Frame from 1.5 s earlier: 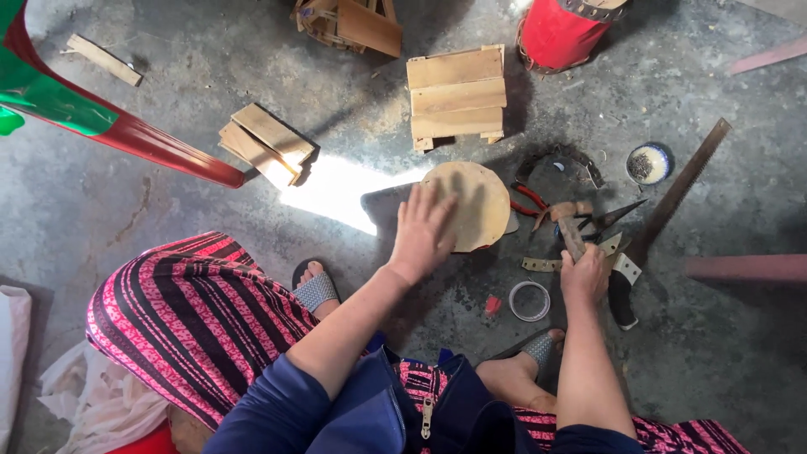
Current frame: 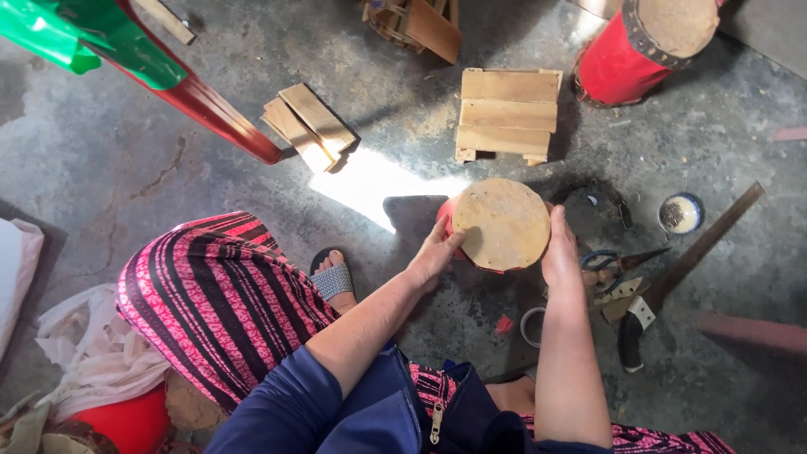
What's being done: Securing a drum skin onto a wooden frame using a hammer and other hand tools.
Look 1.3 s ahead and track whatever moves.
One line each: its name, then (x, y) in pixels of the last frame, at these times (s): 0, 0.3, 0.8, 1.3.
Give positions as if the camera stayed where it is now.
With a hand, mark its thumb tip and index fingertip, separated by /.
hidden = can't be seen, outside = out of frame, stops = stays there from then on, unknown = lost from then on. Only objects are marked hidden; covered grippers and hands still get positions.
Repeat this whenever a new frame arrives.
right hand: (560, 204)/(543, 202) (553, 207)/(540, 208) (551, 210)/(537, 211) (545, 211)/(533, 211)

